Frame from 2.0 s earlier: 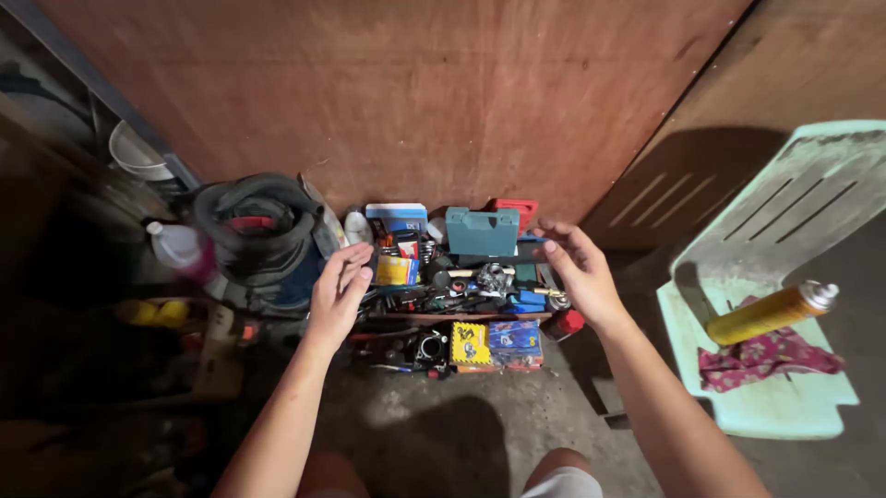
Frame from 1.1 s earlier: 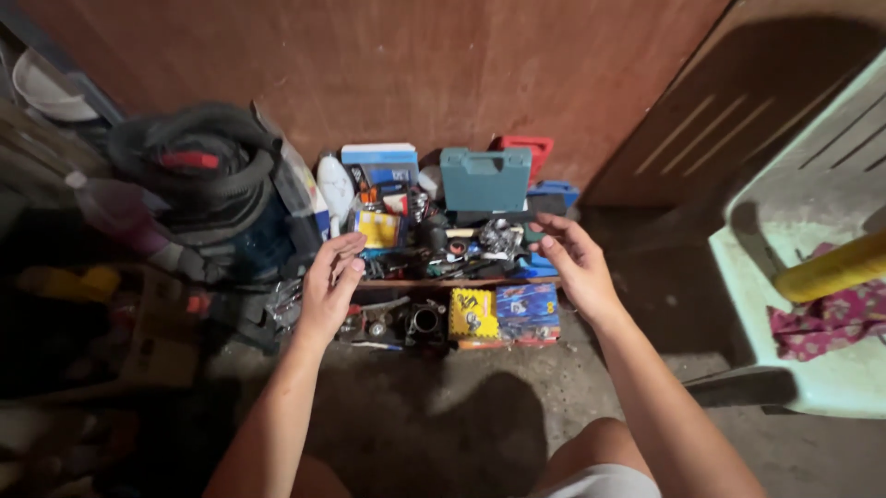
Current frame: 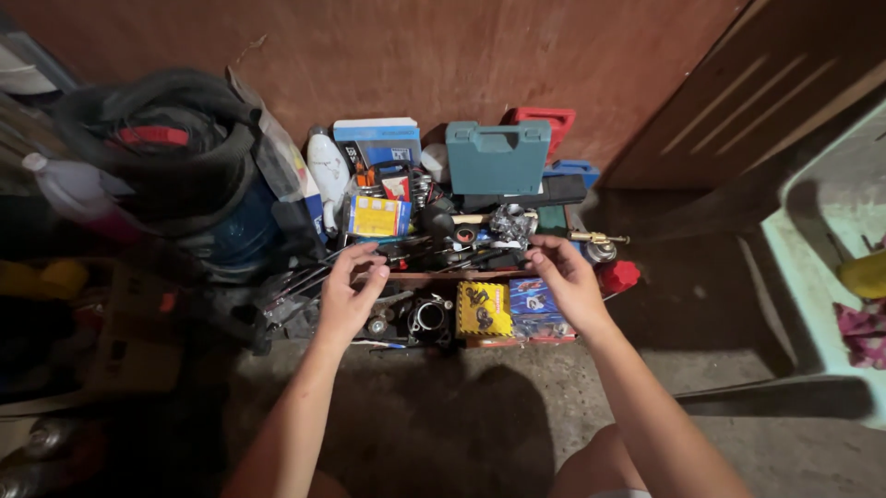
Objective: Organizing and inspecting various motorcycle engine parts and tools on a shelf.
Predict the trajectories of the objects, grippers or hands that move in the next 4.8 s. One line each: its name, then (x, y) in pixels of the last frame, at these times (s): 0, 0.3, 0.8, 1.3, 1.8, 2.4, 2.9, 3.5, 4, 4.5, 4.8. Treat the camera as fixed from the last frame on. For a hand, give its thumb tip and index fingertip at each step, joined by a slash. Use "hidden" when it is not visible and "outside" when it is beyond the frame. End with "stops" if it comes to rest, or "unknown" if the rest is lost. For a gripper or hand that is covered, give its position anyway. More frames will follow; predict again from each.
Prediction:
black piston ring compressor band: (431, 311) (431, 311) (431, 311) (431, 311) (456, 276) (433, 276) (437, 306) (501, 342) (508, 393) (506, 419) (522, 438)
left hand: (384, 271)/(374, 247) (409, 266)/(398, 244) (427, 273)/(421, 262) (440, 302)/(438, 293) (440, 303)/(441, 293) (425, 291)/(431, 280) (441, 304)/(442, 302) (486, 349)/(490, 338) (491, 408)/(493, 393) (492, 412)/(491, 398) (492, 339)/(489, 338)
right hand: (536, 256)/(532, 239) (538, 258)/(533, 245) (524, 272)/(523, 261) (512, 286)/(511, 280) (510, 286)/(510, 281) (491, 284)/(492, 276) (487, 313)/(481, 305) (524, 346)/(523, 332) (518, 403)/(519, 393) (526, 367)/(522, 359) (547, 336)/(536, 331)

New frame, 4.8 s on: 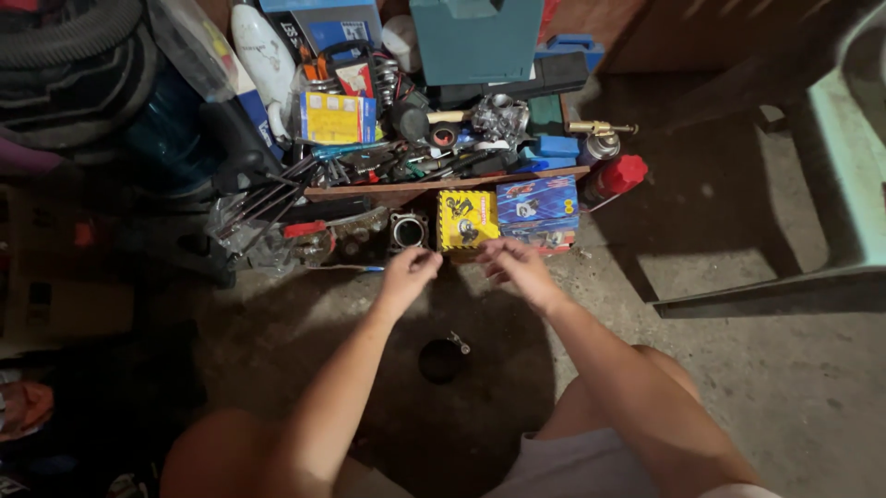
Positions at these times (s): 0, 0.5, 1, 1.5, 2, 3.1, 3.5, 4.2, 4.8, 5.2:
yellow box with striped border: (468, 220) (468, 220) (468, 220) (468, 220) (468, 220) (456, 223) (448, 249) (459, 285) (461, 308) (461, 308)
left hand: (438, 258)/(435, 257) (434, 197)/(425, 188) (421, 200)/(412, 190) (404, 196)/(395, 183) (393, 199)/(387, 187) (444, 240)/(432, 234) (431, 267)/(420, 250) (444, 306)/(420, 279) (453, 291)/(443, 274) (461, 246)/(454, 238)
right hand: (493, 249)/(482, 245) (540, 179)/(531, 188) (529, 183)/(517, 190) (525, 176)/(514, 182) (510, 176)/(505, 185) (493, 227)/(493, 235) (481, 236)/(481, 241) (480, 263)/(484, 267) (488, 282)/(497, 278) (538, 223)/(538, 244)

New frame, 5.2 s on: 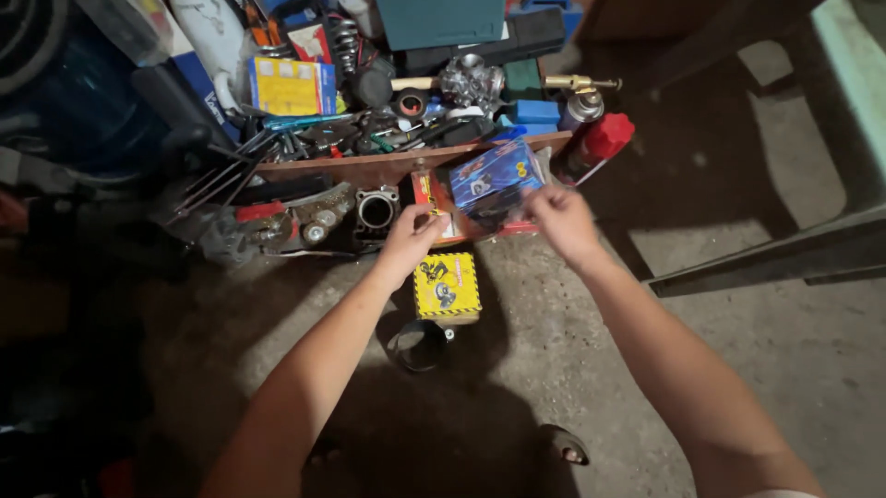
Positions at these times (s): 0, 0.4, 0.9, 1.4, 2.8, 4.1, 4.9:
black piston ring compressor band: (421, 346) (421, 346) (421, 346) (421, 346) (421, 346) (421, 346) (418, 377)
yellow box with striped border: (447, 286) (447, 286) (447, 286) (447, 286) (451, 287) (458, 308) (459, 311)
blue parts box: (494, 176) (499, 181) (452, 194) (340, 296) (353, 309) stops
left hand: (443, 218)/(435, 209) (470, 202)/(470, 199) (431, 219)/(408, 190) (323, 312)/(301, 282) (430, 335)/(414, 285) (425, 335)/(415, 300) (431, 402)/(427, 347)
right hand: (527, 191)/(527, 213) (536, 173)/(534, 169) (490, 191)/(503, 164) (377, 295)/(381, 258) (462, 294)/(480, 260) (456, 292)/(462, 273) (467, 273)/(466, 271)

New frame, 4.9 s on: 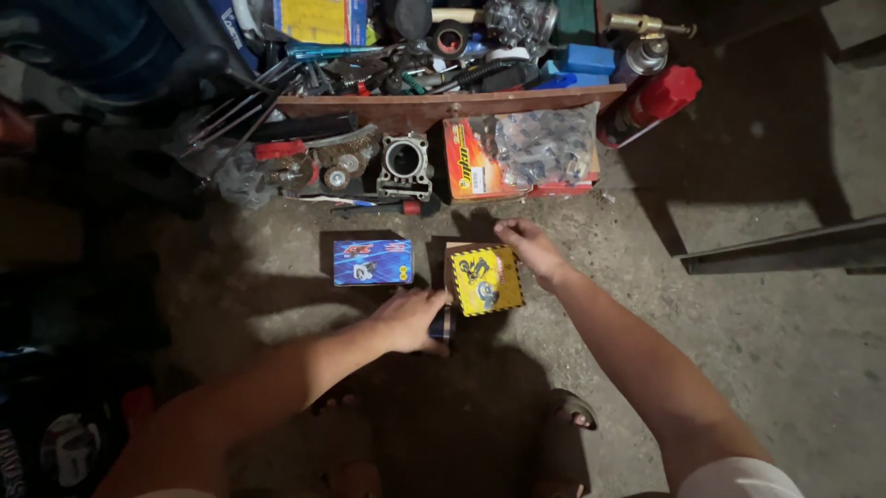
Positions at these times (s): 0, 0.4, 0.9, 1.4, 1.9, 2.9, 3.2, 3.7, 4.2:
metal engine cylinder block: (404, 165) (404, 165) (404, 165) (406, 148) (409, 151) (533, 207) (578, 231) (598, 256) (590, 255)
left hand: (447, 352)/(448, 299) (436, 347)/(441, 310) (378, 190)/(360, 174) (380, 145)/(367, 131) (388, 160)/(388, 142) (494, 224)/(506, 202) (541, 243)/(552, 223) (567, 272)/(572, 250) (564, 266)/(559, 240)
right hand: (499, 229)/(496, 228) (495, 222)/(489, 223) (452, 156)/(446, 164) (436, 116)/(432, 136) (428, 116)/(423, 136) (584, 174)/(555, 192) (630, 205)/(597, 220) (640, 230)/(612, 242) (621, 230)/(602, 242)

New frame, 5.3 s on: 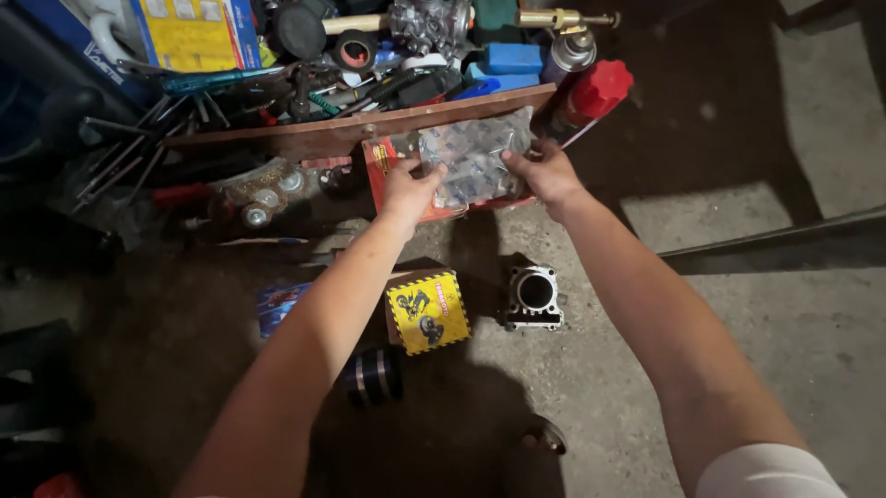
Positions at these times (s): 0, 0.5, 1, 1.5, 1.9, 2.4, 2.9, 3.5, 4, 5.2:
clear plastic bag of parts: (475, 159) (480, 158) (478, 165) (486, 142) (526, 152) (610, 225) (630, 248) (624, 272) (611, 255) (611, 255)
red and orange parts box: (389, 169) (389, 169) (389, 169) (389, 169) (389, 169) (389, 169) (389, 169) (389, 169) (389, 169) (407, 166)
left hand: (444, 167)/(433, 163) (442, 139)/(444, 144) (464, 133)/(462, 129) (458, 135)/(453, 122) (503, 134)/(499, 129) (600, 205)/(594, 199) (624, 224)/(617, 218) (618, 251)/(613, 237) (549, 214)/(542, 201) (392, 193)/(370, 171)
right hand: (505, 152)/(523, 142) (504, 184)/(512, 186) (488, 148)/(496, 130) (523, 126)/(521, 128) (573, 138)/(572, 145) (660, 217)/(657, 228) (679, 245)/(674, 256) (662, 269)/(663, 275) (612, 223)/(610, 207) (440, 175)/(445, 158)

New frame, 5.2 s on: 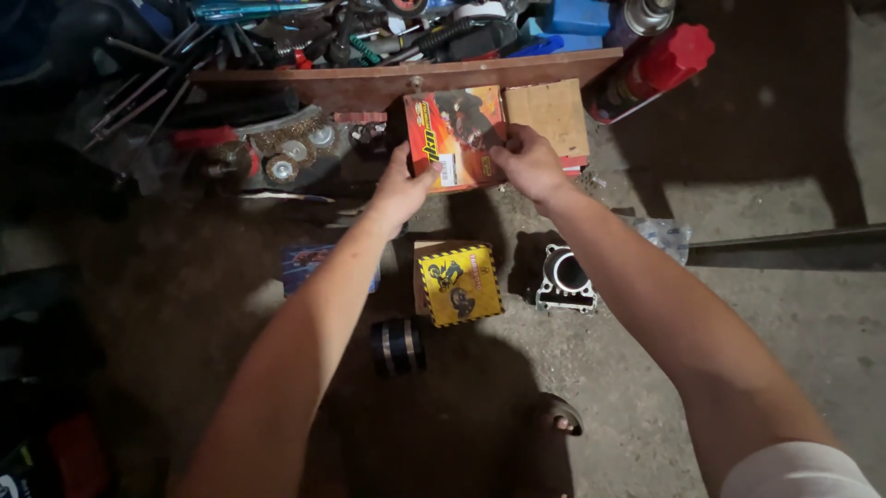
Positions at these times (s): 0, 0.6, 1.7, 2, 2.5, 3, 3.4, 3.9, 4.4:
red and orange parts box: (457, 138) (457, 146) (447, 164) (448, 166) (496, 178) (643, 219) (760, 301) (819, 348) (832, 356)
left hand: (441, 166)/(416, 141) (428, 161)/(418, 156) (421, 152)/(409, 143) (425, 158)/(407, 151) (465, 178)/(442, 165) (587, 209)/(561, 190) (690, 279)/(665, 256) (742, 322)/(732, 289) (754, 337)/(757, 300)
right hand: (492, 150)/(497, 132) (482, 154)/(496, 138) (463, 173)/(487, 160) (470, 170)/(479, 158) (526, 184)/(528, 170) (673, 228)/(656, 201) (780, 315)/(746, 294) (820, 366)/(785, 339) (828, 372)/(800, 345)

